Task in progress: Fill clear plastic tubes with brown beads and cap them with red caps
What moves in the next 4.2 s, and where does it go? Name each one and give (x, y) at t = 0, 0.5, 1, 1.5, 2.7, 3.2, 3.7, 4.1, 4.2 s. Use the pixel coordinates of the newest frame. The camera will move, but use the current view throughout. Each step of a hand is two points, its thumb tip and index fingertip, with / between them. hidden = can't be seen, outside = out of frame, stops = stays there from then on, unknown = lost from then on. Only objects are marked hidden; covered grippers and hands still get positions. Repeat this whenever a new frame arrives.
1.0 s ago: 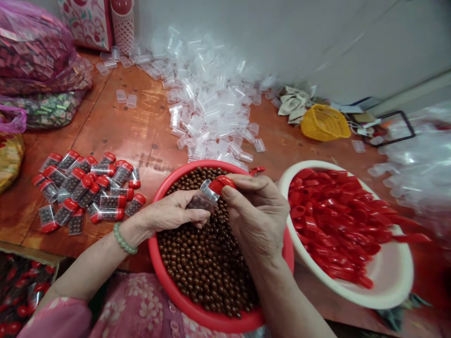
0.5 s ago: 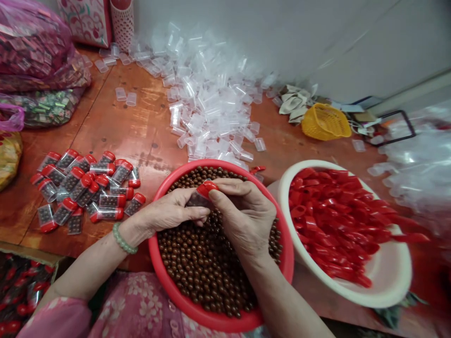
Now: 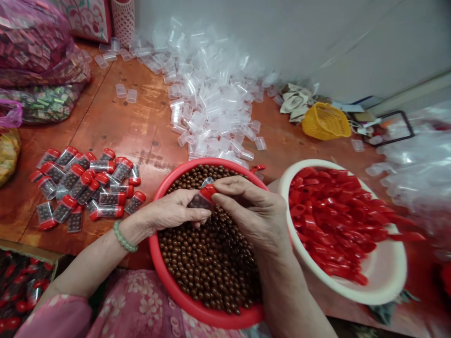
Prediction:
clear plastic tube: (200, 200) (198, 200) (199, 200) (196, 206) (120, 178) stops
red plastic cap: (209, 192) (208, 194) (203, 191) hidden hidden (131, 178) stops
clear plastic tube: (208, 182) (208, 182) hidden hidden (221, 192) (232, 222) (224, 205) (220, 197) (222, 200)
left hand: (217, 217)/(211, 214) (224, 219)/(210, 217) (221, 211)/(214, 213) (199, 172)/(214, 195) (178, 201)/(185, 185) (218, 217)/(227, 216) (227, 216)/(231, 208) (226, 207)/(227, 202) (228, 210)/(229, 204)
right hand: (213, 197)/(214, 193) (210, 204)/(208, 196) (192, 208)/(196, 180) (185, 210)/(196, 177) (206, 194)/(216, 193) (217, 205)/(225, 214) (244, 208)/(241, 208) (238, 208)/(232, 207) (243, 202)/(238, 196)

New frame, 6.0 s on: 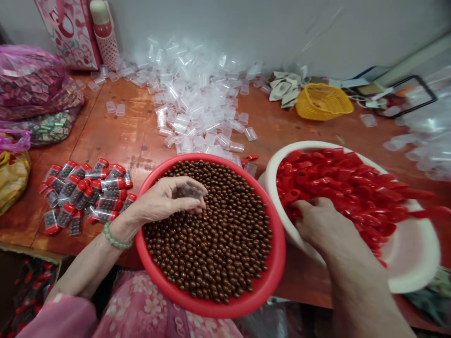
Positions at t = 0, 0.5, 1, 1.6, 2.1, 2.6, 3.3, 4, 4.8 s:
clear plastic tube: (188, 192) (184, 190) (175, 186) (166, 181) (166, 186) (165, 182) (168, 189) (164, 185) (164, 183)
red plastic cap: hidden hidden (206, 192) (196, 195) (184, 201) (180, 198) (173, 177) (175, 174) (182, 163)
left hand: (205, 206)/(206, 196) (202, 202)/(202, 192) (195, 199)/(192, 188) (190, 192)/(185, 185) (190, 199)/(191, 189) (190, 193)/(185, 188) (193, 202)/(191, 198) (189, 200)/(187, 195) (187, 197)/(190, 188)

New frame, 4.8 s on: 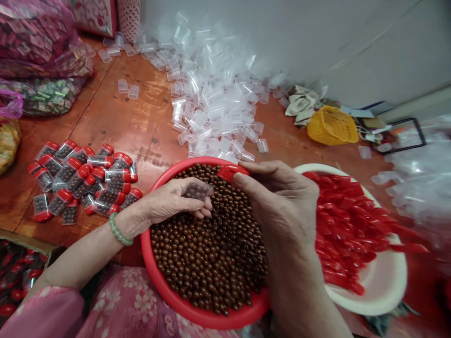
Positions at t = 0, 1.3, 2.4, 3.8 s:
clear plastic tube: (198, 191) (194, 193) (195, 198) (96, 157)
red plastic cap: (232, 173) (202, 184) (204, 184) (108, 159)
left hand: (213, 207)/(213, 195) (208, 207)/(207, 204) (208, 174)/(212, 203) (172, 173)/(174, 162)
right hand: (227, 178)/(236, 170) (206, 188)/(209, 185) (188, 204)/(196, 177) (201, 142)/(205, 130)

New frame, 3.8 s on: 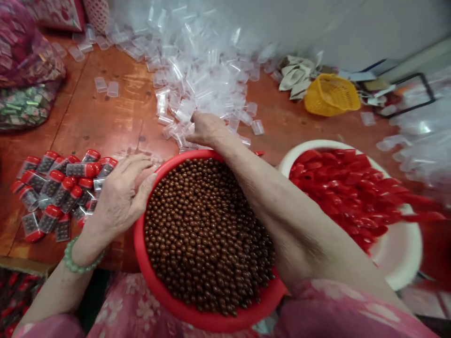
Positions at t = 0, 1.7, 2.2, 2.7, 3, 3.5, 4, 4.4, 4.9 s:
clear plastic tube: hidden (220, 203) (221, 204) (218, 203) (207, 202) (190, 197) (189, 199) (192, 199) (194, 207)
red plastic cap: hidden hidden hidden hidden (236, 195) (210, 203) (208, 203) (226, 198) (216, 189)
left hand: (156, 178)/(159, 165) (238, 213)/(233, 205) (246, 224)/(236, 205) (240, 218)/(234, 203) (230, 217)/(221, 198) (212, 212)/(201, 198) (211, 211)/(203, 200) (209, 213)/(207, 199) (216, 228)/(210, 214)
right hand: (190, 135)/(193, 122) (297, 211)/(285, 197) (306, 223)/(310, 224) unknown

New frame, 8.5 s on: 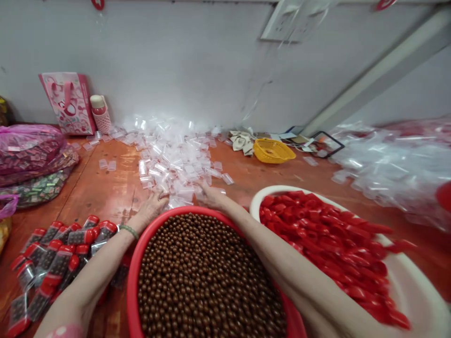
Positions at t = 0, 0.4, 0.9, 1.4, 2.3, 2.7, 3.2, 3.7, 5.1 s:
clear plastic tube: hidden hidden (194, 227) (196, 245) (177, 267) (178, 269) (180, 271) (181, 273) (202, 279)
clear plastic tube: hidden hidden (223, 232) (217, 242) (238, 268) (243, 272) (249, 274) (249, 274) (236, 279)
left hand: (166, 206)/(170, 202) (157, 200)/(160, 195) (194, 228)/(194, 225) (207, 249)/(218, 243) (172, 274)/(177, 261) (170, 266)/(180, 267) (175, 267)/(177, 274) (176, 276)/(186, 274) (214, 307)/(216, 275)
right hand: (192, 194)/(192, 188) (213, 200)/(210, 194) (221, 234)/(212, 223) (206, 247)/(201, 233) (241, 276)/(226, 265) (241, 283)/(235, 272) (250, 267)/(252, 268) (259, 280)/(240, 280) (236, 294)/(224, 270)

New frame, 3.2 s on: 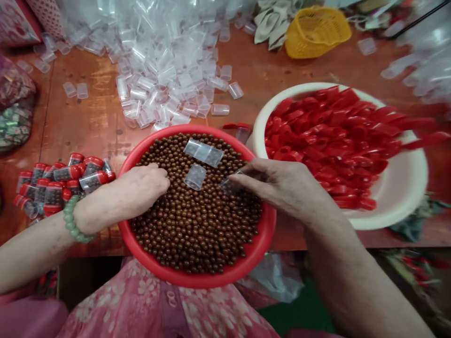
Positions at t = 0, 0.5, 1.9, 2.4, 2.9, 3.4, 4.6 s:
clear plastic tube: (162, 191) (165, 193) (181, 193) (179, 179) (164, 182) (167, 180) (147, 190)
clear plastic tube: (231, 184) (232, 184) (216, 189) (204, 194) (199, 196) stops
left hand: (157, 188)/(160, 194) (159, 196)/(170, 193) (190, 212)/(196, 188) (186, 191)/(193, 175) (171, 187)/(174, 173) (177, 188)/(183, 174) (162, 201)/(164, 191)
right hand: (234, 178)/(236, 178) (241, 187)/(222, 191) (214, 200)/(205, 183) (202, 202)/(191, 189) (245, 183)/(233, 169) (290, 154)/(293, 156) (173, 188)/(164, 188)

